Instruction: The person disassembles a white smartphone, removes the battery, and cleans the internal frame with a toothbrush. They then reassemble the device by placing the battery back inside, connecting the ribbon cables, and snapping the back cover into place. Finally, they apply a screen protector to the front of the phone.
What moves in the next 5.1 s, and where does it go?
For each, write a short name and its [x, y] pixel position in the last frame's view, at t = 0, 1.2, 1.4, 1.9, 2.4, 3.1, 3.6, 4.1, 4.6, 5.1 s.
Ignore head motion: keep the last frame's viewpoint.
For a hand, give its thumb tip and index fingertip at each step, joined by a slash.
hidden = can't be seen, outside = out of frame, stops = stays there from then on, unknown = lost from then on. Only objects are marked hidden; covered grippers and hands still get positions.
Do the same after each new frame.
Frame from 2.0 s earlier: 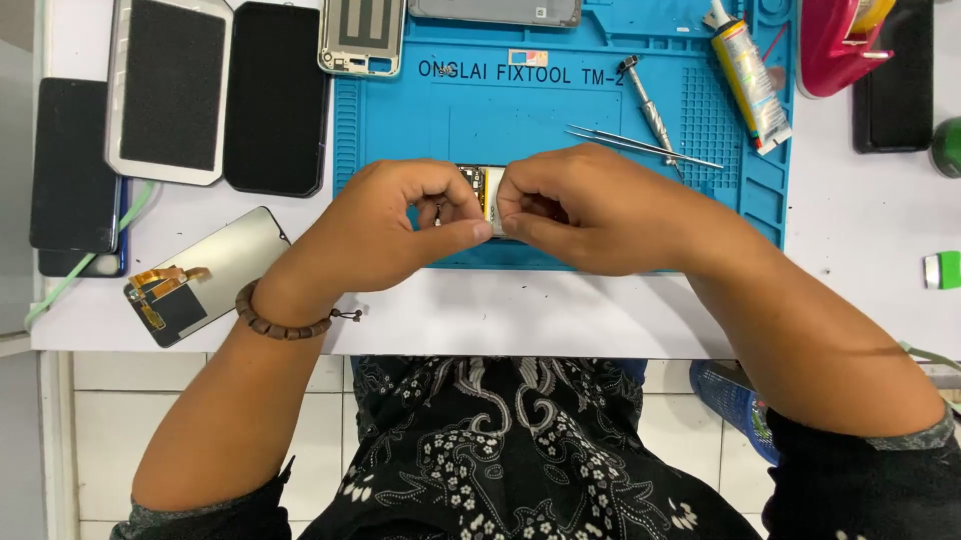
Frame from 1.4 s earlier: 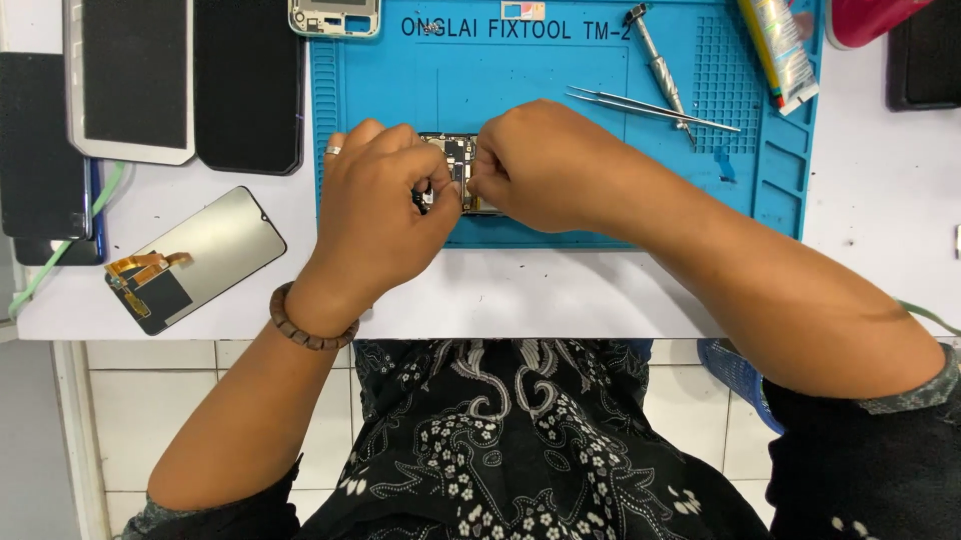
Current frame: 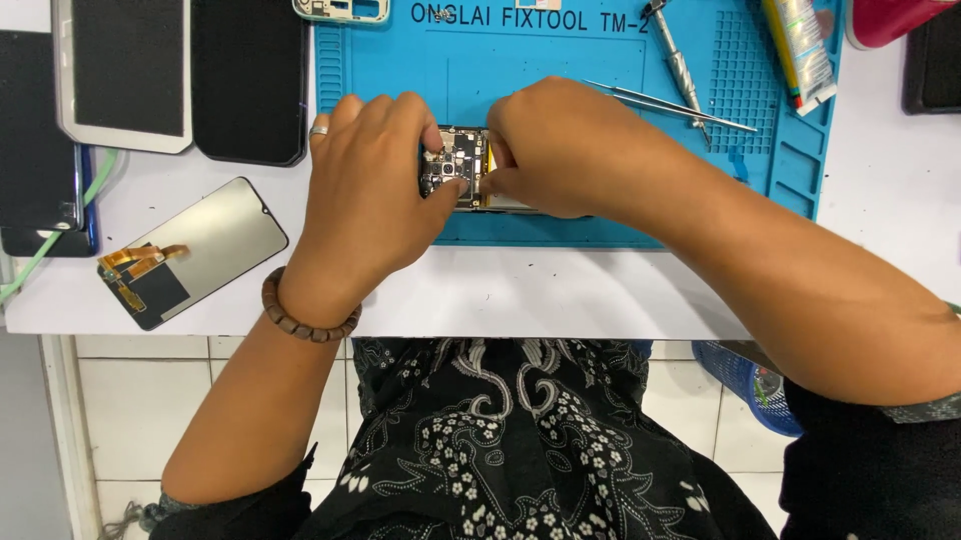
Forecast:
white phone back housing: [342, 9] [342, 9] [342, 9] [342, 9] [342, 9] outside outside [465, 21] [445, 91] [324, 173]
left hand: [459, 180]/[427, 154] [482, 221]/[466, 184] [477, 219]/[469, 184] [476, 223]/[469, 186] [403, 37]/outside outside outside [485, 181]/[432, 19] [494, 225]/[387, 48] [210, 148]/[205, 114]
right hand: [494, 184]/[526, 180] [507, 195]/[484, 179] [497, 231]/[481, 186] [495, 239]/[490, 189] [502, 247]/[489, 186] [542, 200]/[542, 164] [543, 195]/[538, 152] [556, 202]/[580, 67] [534, 231]/[520, 121] [548, 187]/[543, 105]

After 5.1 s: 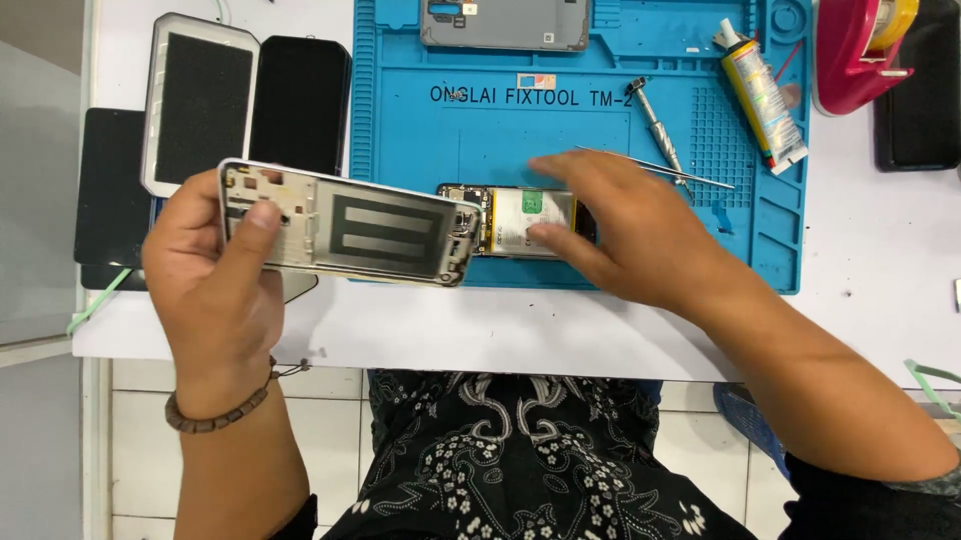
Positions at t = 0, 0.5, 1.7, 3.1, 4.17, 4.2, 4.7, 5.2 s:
phone body with battery and screen: [517, 222] [516, 223] [664, 132] [657, 197] [664, 252] [614, 230] stops
white phone back housing: [350, 224] [295, 239] [487, 246] [435, 220] [543, 225] [544, 225] [580, 229] [710, 226]
left hand: [263, 205]/[261, 178] [214, 224]/[216, 201] [426, 233]/[432, 203] [331, 231]/[349, 183] [452, 191]/[470, 146] [461, 187]/[473, 142] [505, 195]/[515, 134] [596, 232]/[582, 176]
right hand: [540, 235]/[536, 167] [540, 267]/[535, 164] [753, 137]/[661, 104] [719, 191]/[684, 184] [686, 303]/[730, 248] [722, 306]/[762, 260] [877, 420]/[886, 428] [842, 385]/[855, 359]

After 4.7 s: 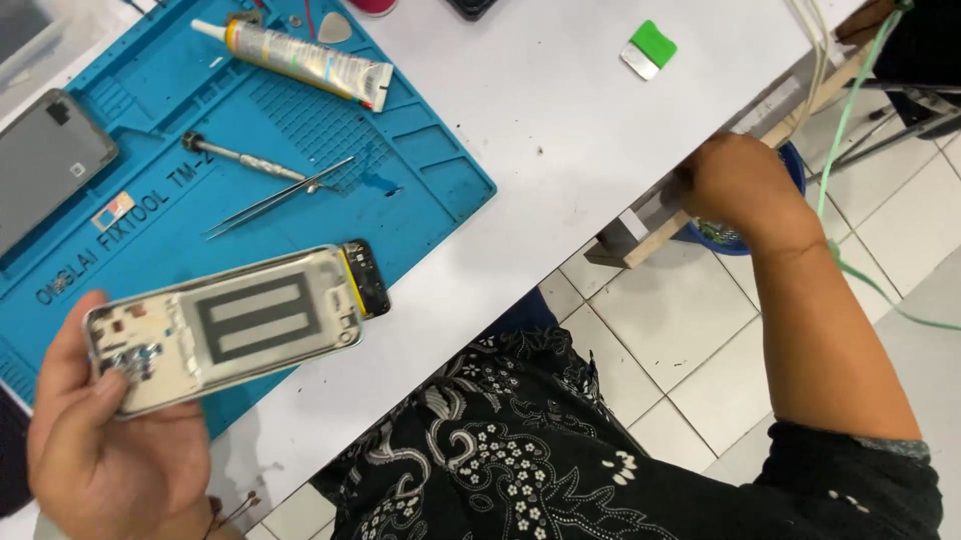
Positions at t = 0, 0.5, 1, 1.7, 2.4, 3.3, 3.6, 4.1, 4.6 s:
white phone back housing: [224, 330] [242, 292] [190, 320] [196, 304] [169, 329] [204, 316] [227, 330] [252, 381] [213, 396]
purple toothbrush: hidden hidden hidden [744, 168] [320, 350] [384, 239] [411, 223] [366, 346] [413, 273]
left hand: [107, 377]/[95, 297] [180, 359]/[102, 334] [150, 393]/[55, 381] [162, 398]/[99, 381] [151, 425]/[95, 406] [179, 415]/[129, 403] [191, 436]/[140, 430] [198, 476]/[128, 474] [171, 491]/[83, 500]
right hand: [698, 198]/[710, 198] [648, 195]/[649, 159] [676, 197]/[671, 184] [732, 162]/[719, 173] [347, 329]/[319, 332] [402, 215]/[386, 235] [439, 199]/[418, 217] [378, 341]/[386, 340] [430, 254]/[422, 259]

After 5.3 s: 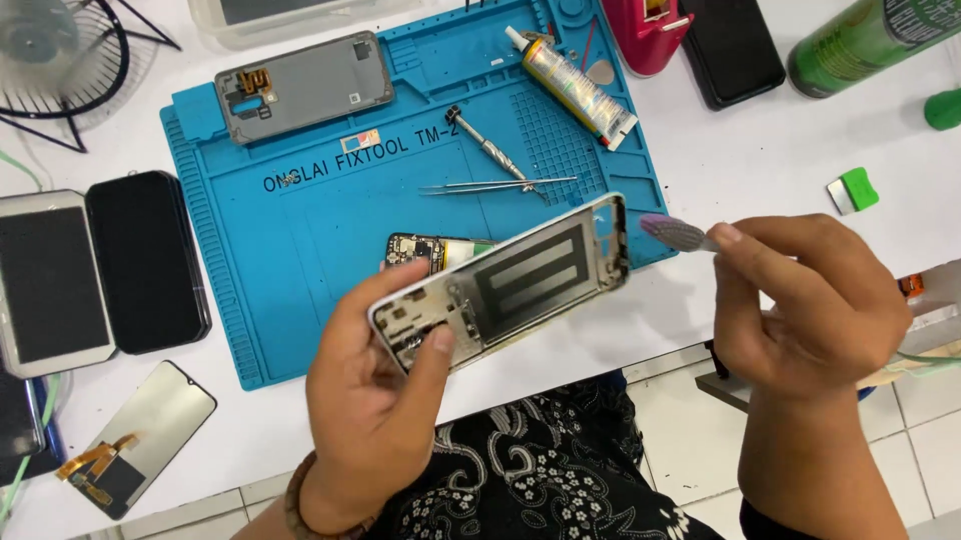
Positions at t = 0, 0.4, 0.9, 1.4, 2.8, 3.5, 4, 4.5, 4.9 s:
phone body with battery and screen: [451, 252] [451, 252] [451, 252] [451, 252] [451, 252] [437, 283] [434, 285] [496, 198] [465, 218]
white phone back housing: [500, 285] [534, 314] [506, 281] [501, 277] [387, 266] [259, 312] [259, 316] [350, 308] [396, 302]
purple toothbrush: [709, 241] [578, 284] [677, 227] [653, 228] [746, 194] [754, 220] stops
left hand: [448, 336]/[425, 270] [480, 333]/[470, 266] [451, 318]/[436, 258] [448, 318]/[429, 261] [281, 287]/[304, 243] [137, 357]/[161, 312] [134, 362]/[161, 313] [237, 320]/[266, 282] [299, 301]/[329, 268]
right hand: [735, 229]/[722, 238] [614, 283]/[584, 276] [683, 206]/[633, 227] [663, 211]/[623, 231] [721, 194]/[733, 158] [483, 318]/[482, 240] [495, 297]/[497, 256] [621, 191]/[537, 157] [577, 232]/[516, 169]

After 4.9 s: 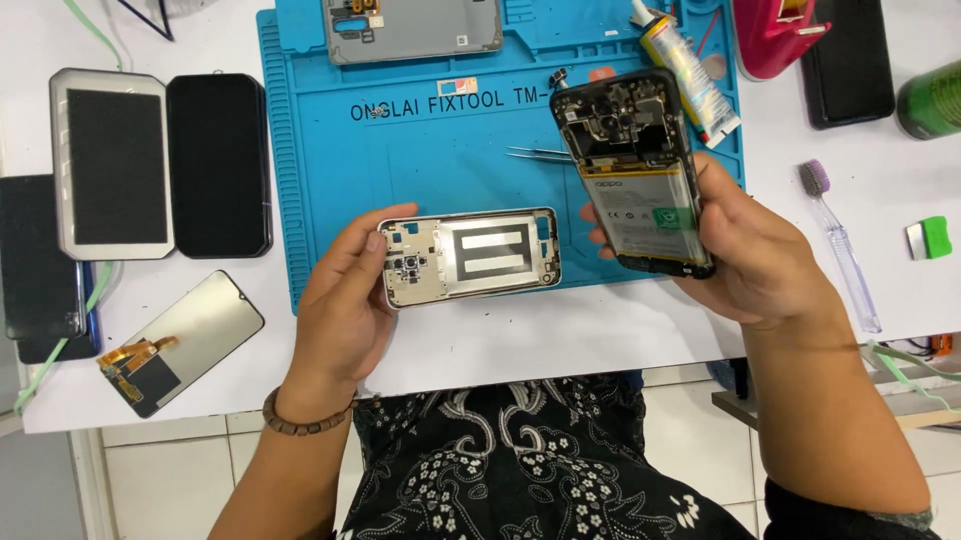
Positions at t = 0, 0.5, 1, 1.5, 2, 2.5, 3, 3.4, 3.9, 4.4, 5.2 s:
phone body with battery and screen: [634, 174] [566, 202] [476, 252] [456, 262] [453, 264] [440, 276] [444, 295] [459, 305] [479, 309] [502, 277] [497, 305]
white phone back housing: [468, 256] [468, 252] [417, 259] [471, 257] [470, 259] [465, 262] [469, 275] [483, 286] [499, 292] [523, 255] [517, 283]
left hand: [377, 236]/[408, 209] [376, 243]/[406, 208] [357, 243]/[407, 209] [382, 276]/[407, 215] [415, 297]/[405, 218] [410, 285]/[422, 248] [418, 293]/[439, 266] [413, 304]/[441, 277] [416, 316]/[444, 287] [438, 308]/[430, 328] [477, 288]/[481, 271]
right hand: [709, 216]/[632, 144] [646, 257]/[620, 204] [523, 295]/[526, 239] [502, 297]/[504, 249] [497, 296]/[498, 244] [497, 296]/[501, 255] [502, 297]/[511, 273] [508, 353]/[529, 269] [607, 263]/[595, 253] [641, 225]/[630, 215] [531, 322]/[528, 218]

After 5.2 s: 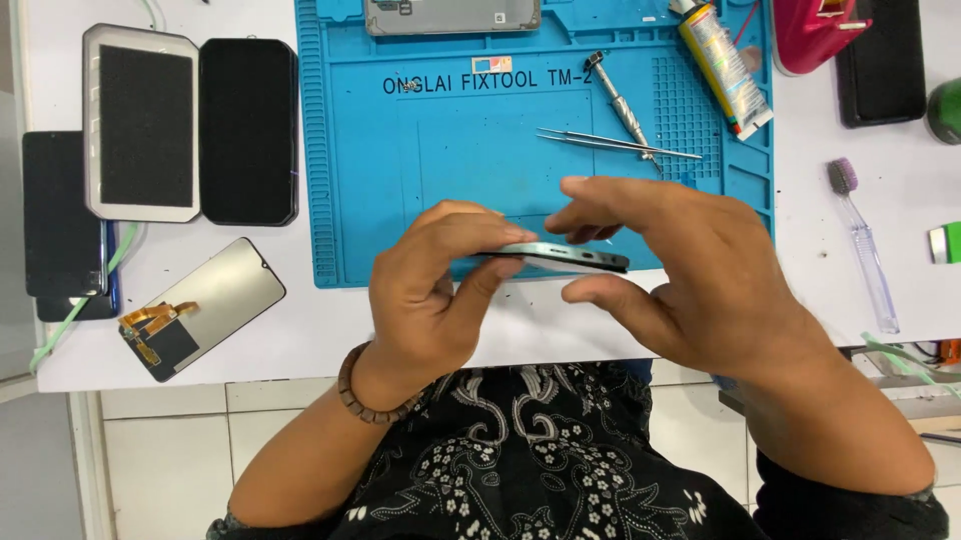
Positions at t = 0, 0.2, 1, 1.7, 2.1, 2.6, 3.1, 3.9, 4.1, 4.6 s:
phone body with battery and screen: [553, 261] [528, 253] [495, 245] [481, 259] [469, 265] [480, 257] [494, 249] [533, 241] [551, 240] [546, 271]
white phone back housing: [553, 255] [528, 244] [495, 240] [480, 256] [469, 262] [480, 254] [494, 247] [533, 237] [551, 237] [547, 266]
left hand: [511, 259]/[517, 242] [481, 254]/[483, 231] [480, 255]/[485, 232] [464, 267]/[466, 257] [451, 271]/[455, 263] [470, 259]/[473, 254] [487, 269]/[473, 248] [530, 254]/[516, 235] [539, 231]/[528, 250] [543, 297]/[538, 247]
right hand: [567, 293]/[572, 187] [558, 271]/[558, 234] [514, 287]/[518, 194] [486, 272]/[481, 238] [473, 263]/[466, 245] [491, 252]/[486, 243] [515, 254]/[519, 237] [556, 245]/[561, 231] [563, 239]/[564, 239] [554, 273]/[550, 255]

